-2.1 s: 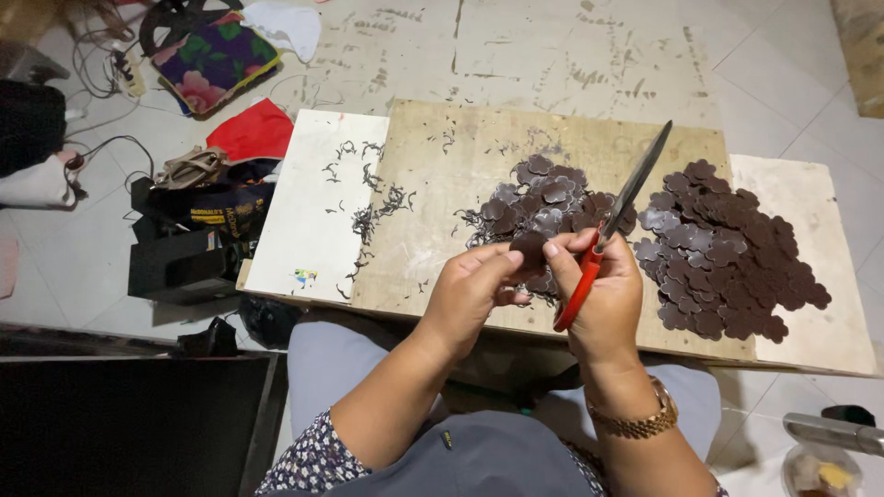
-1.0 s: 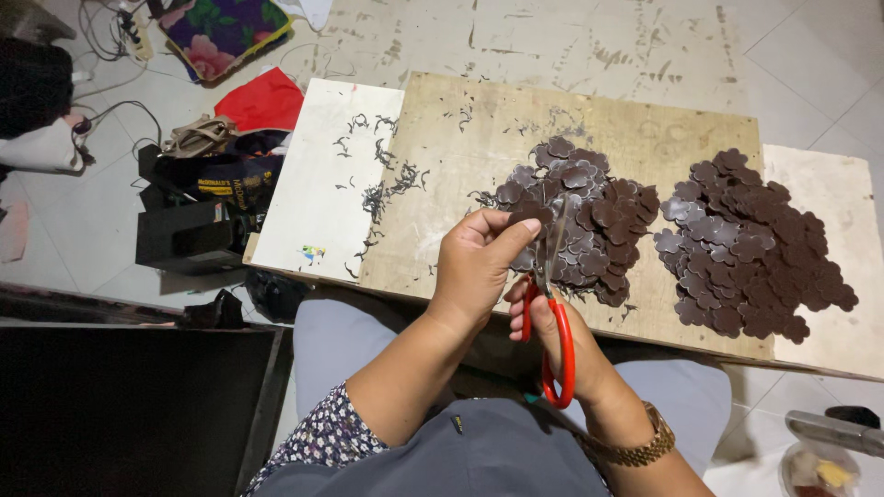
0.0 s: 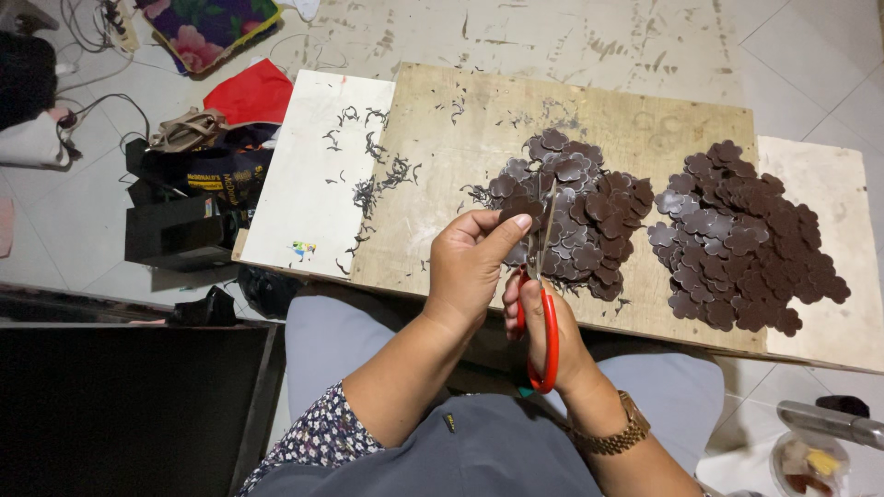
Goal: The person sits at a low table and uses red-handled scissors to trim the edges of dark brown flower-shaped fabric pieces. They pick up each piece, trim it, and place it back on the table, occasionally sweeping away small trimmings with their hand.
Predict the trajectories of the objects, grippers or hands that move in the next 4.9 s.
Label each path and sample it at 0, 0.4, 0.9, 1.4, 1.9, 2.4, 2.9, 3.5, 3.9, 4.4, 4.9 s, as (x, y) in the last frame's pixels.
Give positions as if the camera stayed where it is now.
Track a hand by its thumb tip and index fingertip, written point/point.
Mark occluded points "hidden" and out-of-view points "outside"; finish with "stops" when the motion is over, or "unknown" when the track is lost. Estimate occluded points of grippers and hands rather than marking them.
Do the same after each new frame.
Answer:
red-handled scissors: (535, 276) (529, 277) (523, 284) (519, 284) (517, 286) (515, 289) stops
dark brown flower-shaped fabric piece: (522, 215) (515, 219) (503, 226) (494, 225) (492, 225) (494, 235) (493, 237) (491, 241) (491, 237) (500, 243) (499, 238)
left hand: (521, 221)/(516, 224) (513, 224)/(509, 224) (500, 229)/(499, 226) (495, 229)/(494, 224) (493, 229)/(488, 215) (494, 240)/(487, 216) stops
right hand: (534, 283)/(508, 302) (527, 284)/(507, 308) (520, 293)/(503, 320) (512, 298)/(506, 323) (514, 301)/(506, 326) (512, 303)/(501, 323) (512, 305)/(505, 333) (510, 309)/(503, 335) (507, 305)/(497, 325) (514, 312)/(497, 327) (514, 305)/(500, 326)

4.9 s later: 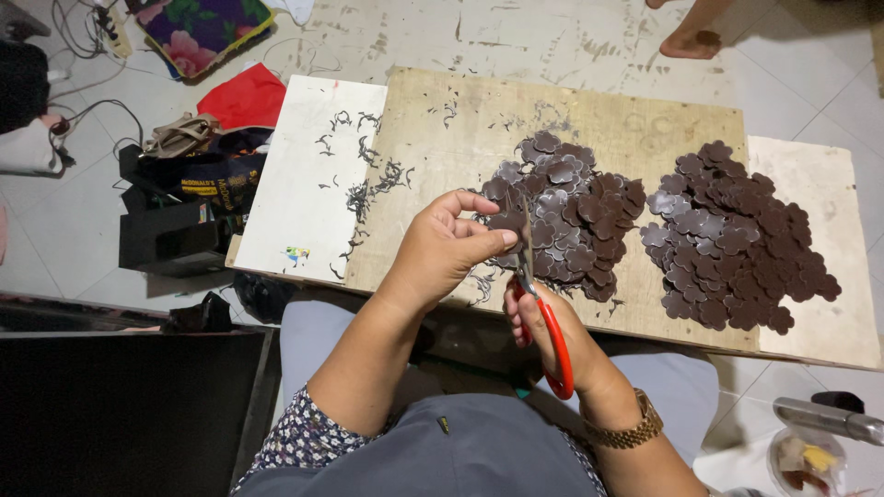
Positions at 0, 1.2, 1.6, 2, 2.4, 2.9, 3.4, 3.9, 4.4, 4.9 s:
red-handled scissors: (525, 284) (525, 294) (521, 297) (515, 293) (511, 291) stops
dark brown flower-shaped fabric piece: (507, 229) (508, 245) (504, 247) (500, 245) (495, 244) stops
left hand: (505, 236)/(495, 210) (506, 252)/(498, 246) (505, 255)/(504, 250) (501, 251)/(503, 246) (497, 250)/(500, 244) stops
right hand: (524, 295)/(512, 316) (523, 312)/(499, 314) (519, 315)/(495, 319) (513, 308)/(491, 318) (509, 305)/(487, 319) (512, 310)/(487, 319) (512, 304)/(491, 320) (508, 303)/(485, 319) stops

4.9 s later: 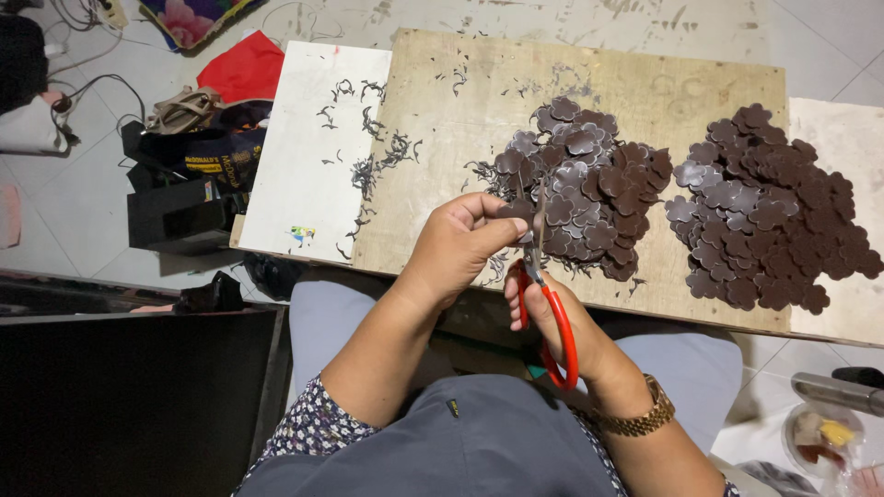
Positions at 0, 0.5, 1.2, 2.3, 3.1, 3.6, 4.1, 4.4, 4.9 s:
dark brown flower-shaped fabric piece: (517, 220) (522, 223) (525, 224) (534, 224) (526, 224) (514, 227) (508, 224) (506, 222) (503, 217)
left hand: (518, 223)/(520, 218) (519, 226)/(522, 226) (518, 223)/(516, 227) (534, 226)/(525, 238) (522, 227)/(518, 231) (508, 227)/(502, 234) (503, 223)/(499, 230) (501, 221)/(497, 227) (496, 215)/(497, 215)
right hand: (534, 287)/(506, 297) (537, 284)/(506, 291) (545, 285)/(504, 286) (544, 267)/(514, 287) (543, 267)/(518, 297) (533, 271)/(513, 303) (530, 270)/(514, 304) stops

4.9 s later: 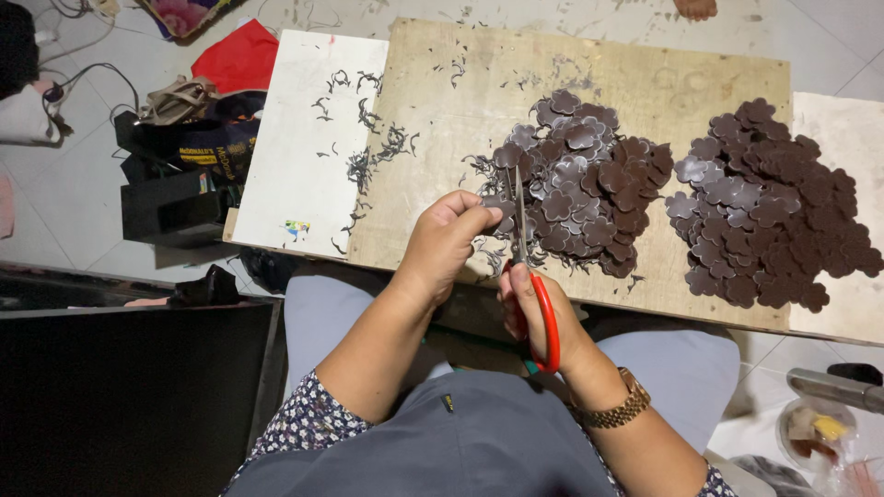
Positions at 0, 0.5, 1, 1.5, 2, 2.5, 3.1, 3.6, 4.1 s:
left hand: (491, 212)/(492, 212) (492, 218)/(490, 219) (488, 213)/(488, 212) (492, 215)/(491, 211) (495, 209)/(491, 207) (502, 212)/(490, 212) (511, 214)/(499, 217) (506, 213)/(496, 215) (502, 212)/(492, 211)

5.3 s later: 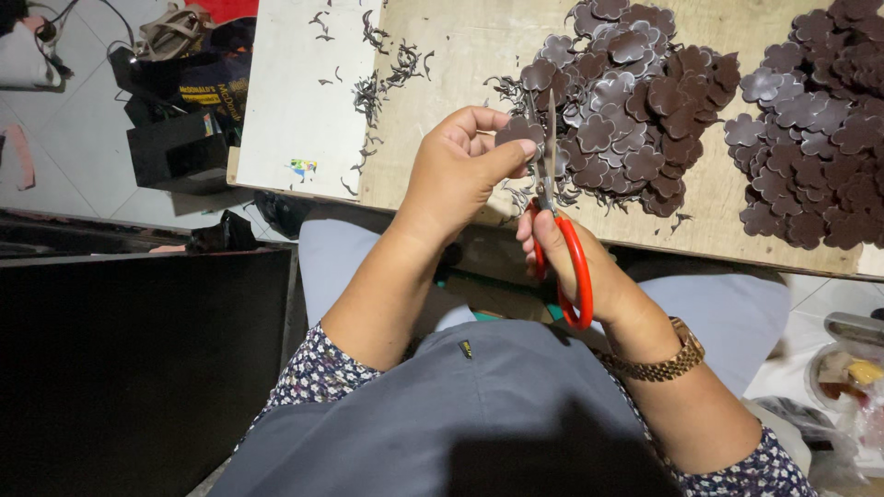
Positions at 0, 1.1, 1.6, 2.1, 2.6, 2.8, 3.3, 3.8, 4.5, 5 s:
left hand: (526, 148)/(517, 128) (519, 153)/(506, 134) (521, 157)/(508, 139) (517, 154)/(502, 137) (514, 147)/(501, 133) (515, 150)/(500, 133) (520, 153)/(507, 138) (525, 154)/(511, 142) (533, 157)/(529, 150) (538, 158)/(538, 149)
right hand: (545, 216)/(522, 239) (536, 219)/(521, 246) (536, 222)/(523, 251) (547, 219)/(529, 255) (546, 216)/(531, 255) (548, 218)/(535, 257) (549, 219)/(533, 253) (550, 220)/(530, 249) stops

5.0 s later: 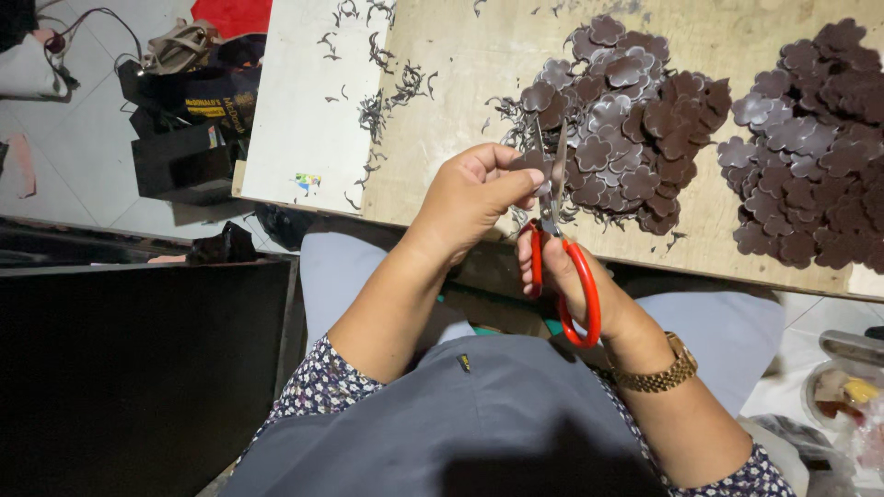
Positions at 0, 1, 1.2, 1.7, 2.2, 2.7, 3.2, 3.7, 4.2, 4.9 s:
red-handled scissors: (550, 225) (562, 215) (560, 214) (557, 217) (564, 216) (557, 221) (563, 206) (561, 201) (559, 203) (554, 204)
dark brown flower-shaped fabric piece: (532, 170) (548, 166) (548, 164) (544, 160) (551, 162) (544, 169) (553, 165) (546, 164) (540, 164) (532, 161)
left hand: (535, 177)/(535, 168) (546, 168)/(548, 175) (543, 166)/(549, 169) (540, 166)/(542, 164) (544, 165)/(548, 166) (541, 171)/(543, 171) (552, 165)/(545, 173) (547, 158)/(545, 164) (538, 161)/(537, 167) (531, 158)/(530, 160)
right hand: (555, 241)/(521, 262) (567, 232)/(527, 249) (567, 229)/(526, 247) (564, 227)/(527, 247) (570, 228)/(527, 246) (564, 235)/(526, 251) (572, 216)/(535, 242) (567, 210)/(539, 245) (563, 213)/(542, 248) (559, 211)/(544, 253)

